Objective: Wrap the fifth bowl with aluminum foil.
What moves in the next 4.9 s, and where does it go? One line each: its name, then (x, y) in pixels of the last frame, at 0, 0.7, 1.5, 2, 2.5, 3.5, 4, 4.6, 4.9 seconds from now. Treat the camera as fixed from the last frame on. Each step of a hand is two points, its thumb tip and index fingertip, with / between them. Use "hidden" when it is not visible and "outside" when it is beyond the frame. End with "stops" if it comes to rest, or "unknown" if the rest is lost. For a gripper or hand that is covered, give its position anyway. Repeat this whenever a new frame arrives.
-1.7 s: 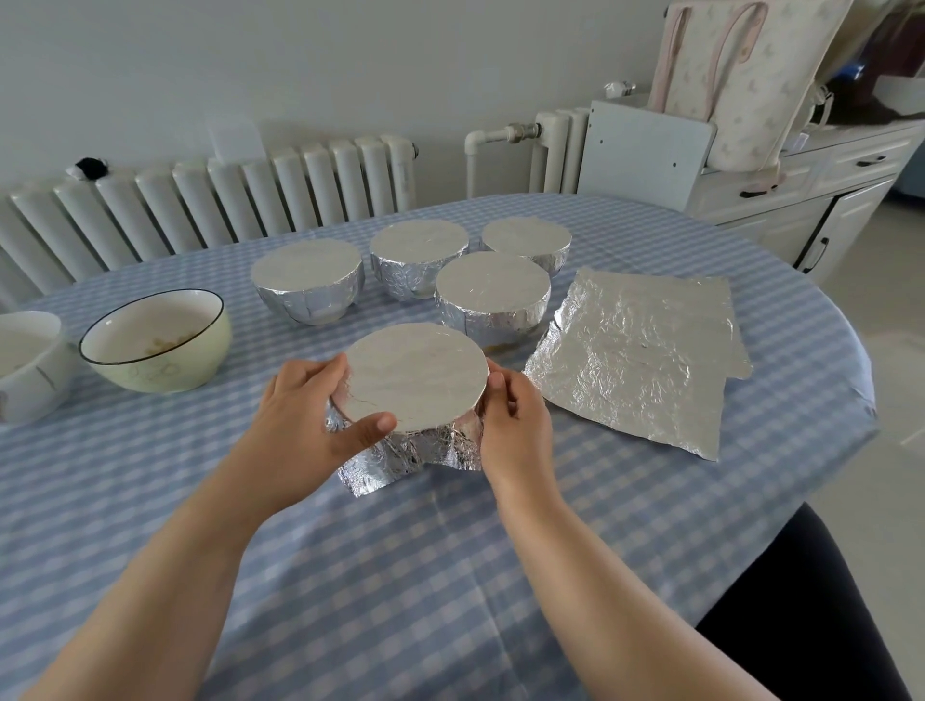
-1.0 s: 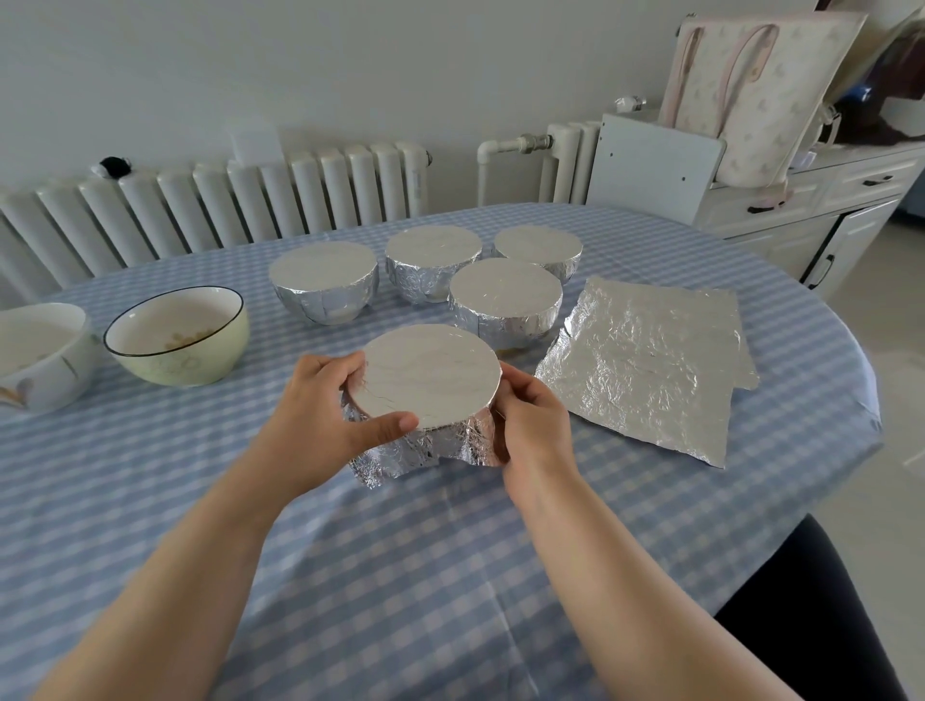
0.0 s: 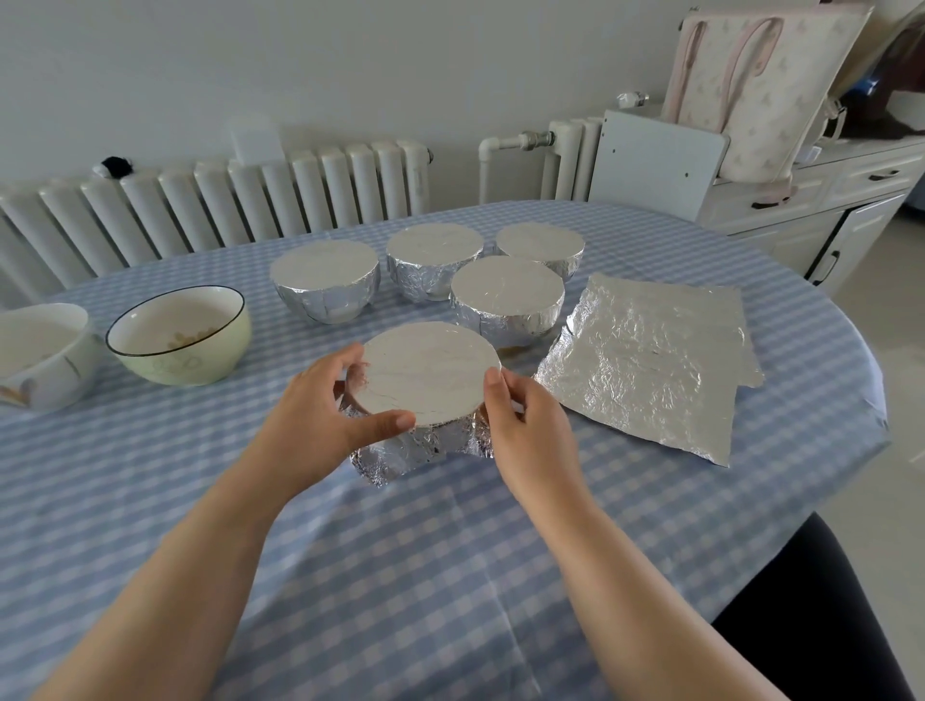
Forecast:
right hand: (483, 369)/(474, 395) (470, 379)/(483, 373) (502, 368)/(495, 378) (502, 373)/(493, 374) (500, 388)/(486, 387) (490, 387)/(483, 390) (489, 431)/(452, 383) (475, 434)/(447, 387) (490, 410)/(466, 403)

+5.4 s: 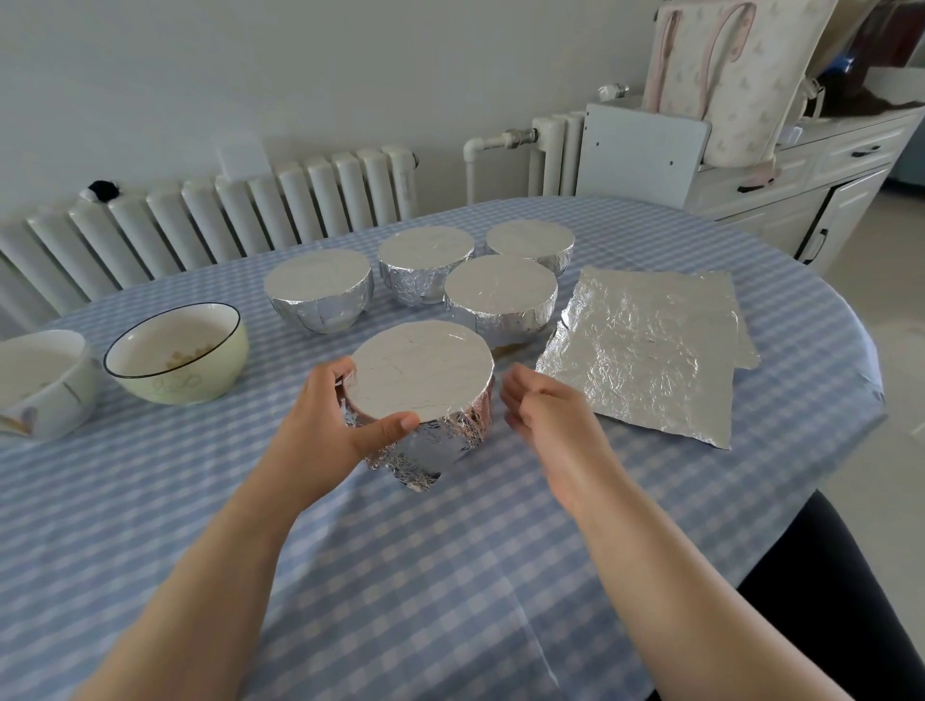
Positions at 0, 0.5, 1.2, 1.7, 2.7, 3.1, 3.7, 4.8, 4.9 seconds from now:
left hand: (416, 420)/(357, 359) (432, 420)/(367, 364) (426, 413)/(373, 356) (425, 413)/(364, 356) (433, 416)/(373, 358) (413, 408)/(359, 360) (447, 426)/(376, 350) (432, 427)/(376, 360) (434, 421)/(375, 366)
right hand: (525, 418)/(509, 396) (490, 342)/(475, 382) (492, 363)/(484, 376) (499, 365)/(493, 376) (474, 385)/(453, 382) (493, 351)/(476, 375) (502, 350)/(486, 372) (480, 373)/(478, 385) (485, 375)/(477, 381)

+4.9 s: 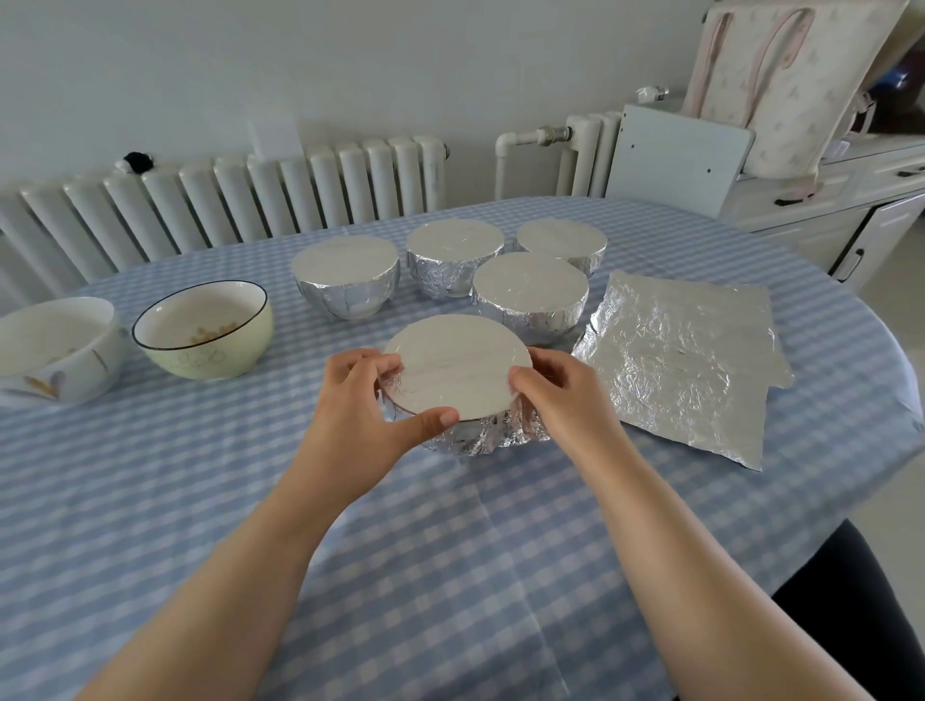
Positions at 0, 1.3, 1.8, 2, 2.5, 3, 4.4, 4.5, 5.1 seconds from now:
right hand: (512, 373)/(503, 379) (528, 364)/(521, 364) (524, 365)/(518, 357) (529, 365)/(519, 361) (545, 358)/(526, 403) (520, 373)/(504, 377) (506, 339)/(502, 403) (502, 351)/(507, 412) (535, 349)/(526, 375)

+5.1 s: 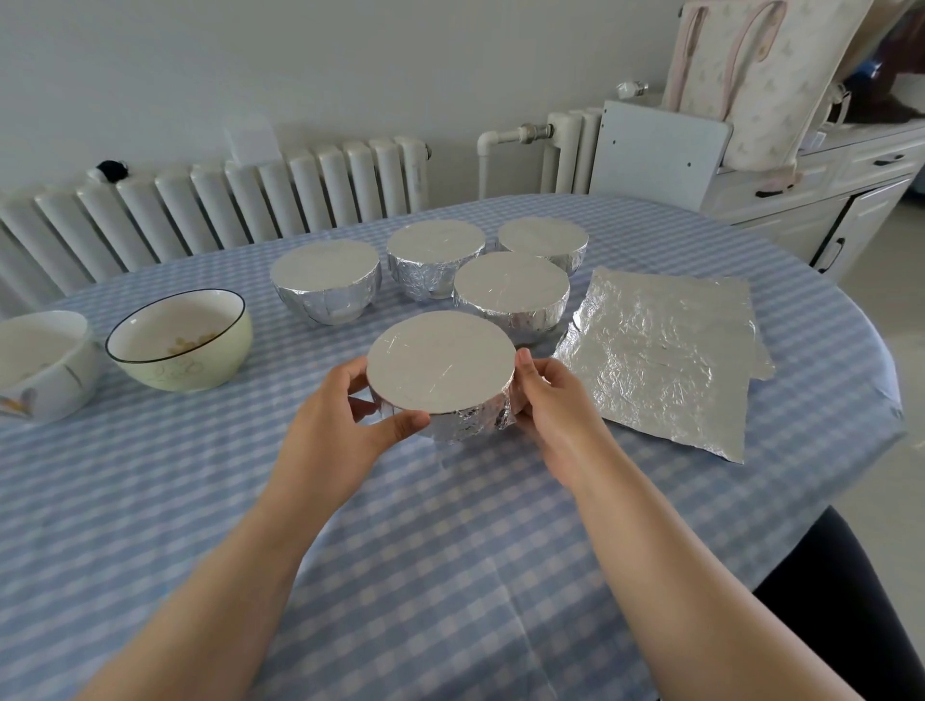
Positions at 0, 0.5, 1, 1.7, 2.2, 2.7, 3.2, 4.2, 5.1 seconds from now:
right hand: (517, 349)/(509, 376) (513, 342)/(518, 377) (512, 354)/(506, 364) (526, 378)/(504, 362) (529, 327)/(509, 381) (510, 357)/(490, 376) (512, 359)/(501, 370) (510, 368)/(491, 373) (527, 348)/(498, 358)

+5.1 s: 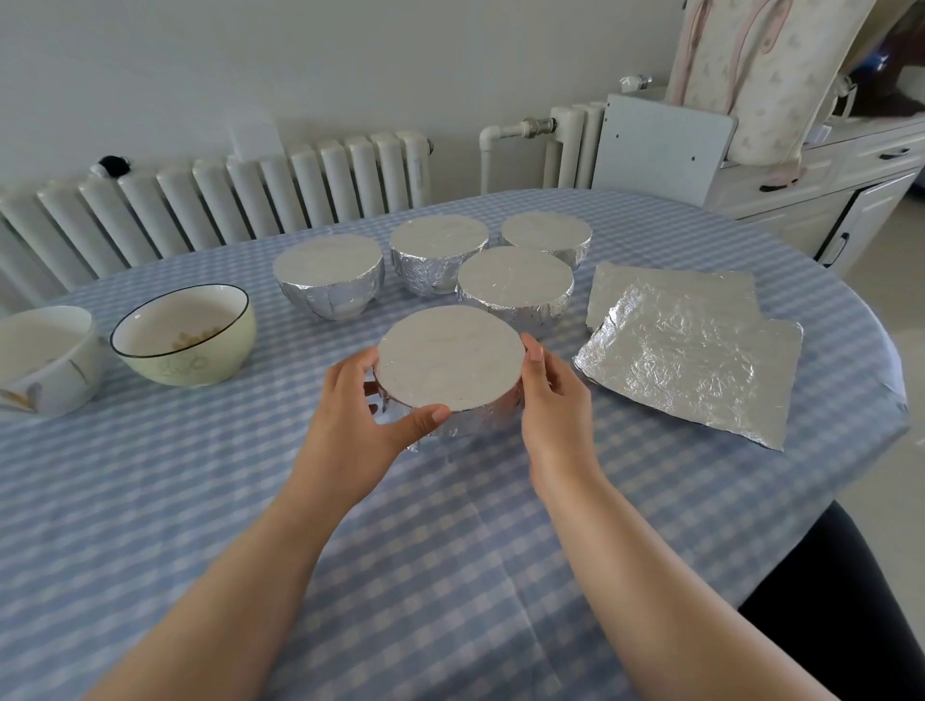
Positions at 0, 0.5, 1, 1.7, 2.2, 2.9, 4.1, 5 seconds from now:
left hand: (447, 411)/(385, 342) (445, 408)/(388, 344) (443, 410)/(387, 343) (469, 416)/(395, 341) (460, 411)/(391, 340) (445, 411)/(382, 345) (421, 403)/(381, 359) (461, 434)/(366, 321)
right hand: (531, 342)/(502, 352) (521, 356)/(515, 347) (509, 373)/(502, 353) (538, 353)/(518, 359) (528, 366)/(519, 368) (527, 375)/(511, 357) (518, 344)/(502, 356) (500, 356)/(492, 377)

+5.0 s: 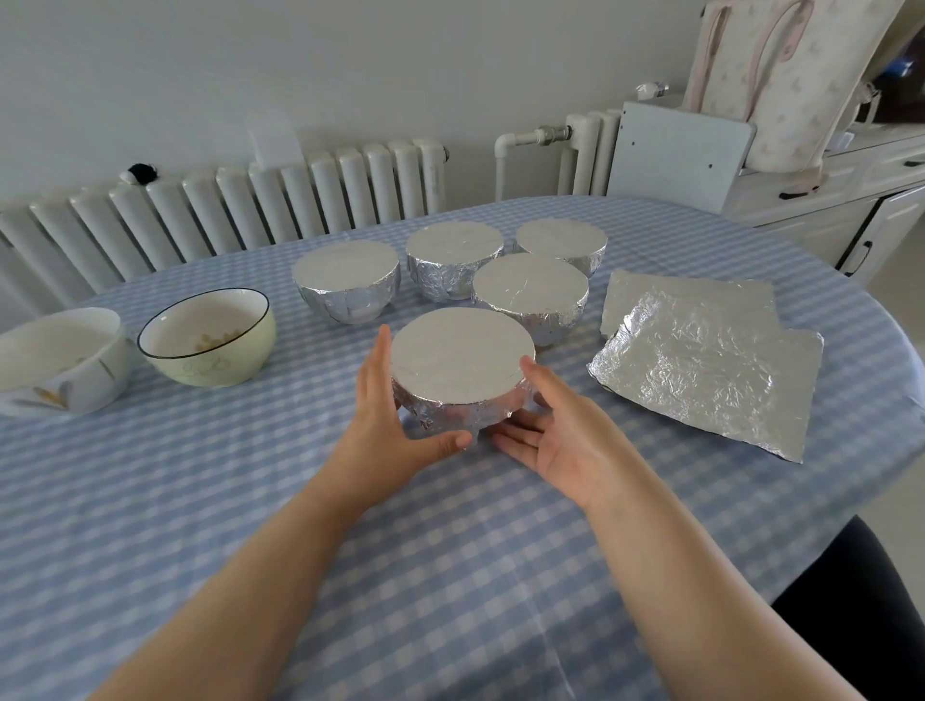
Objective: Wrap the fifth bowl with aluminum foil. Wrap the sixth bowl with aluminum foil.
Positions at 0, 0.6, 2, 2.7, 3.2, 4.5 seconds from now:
foil-covered bowl: (461, 374) (429, 357) (408, 325) stops
pale green bowl with dark rim: (208, 337) (208, 337) (208, 337) (208, 337) (218, 344) (504, 451)
left hand: (475, 439)/(382, 326) (317, 338)/(336, 339) (295, 324)/(344, 361) (261, 336)/(260, 359) (224, 347)/(192, 354) (446, 419)/(474, 404)
right hand: (515, 362)/(506, 383) (483, 345)/(483, 383) (439, 329)/(438, 338) (459, 336)/(463, 355) (466, 359)/(469, 367) (649, 367)/(651, 354)

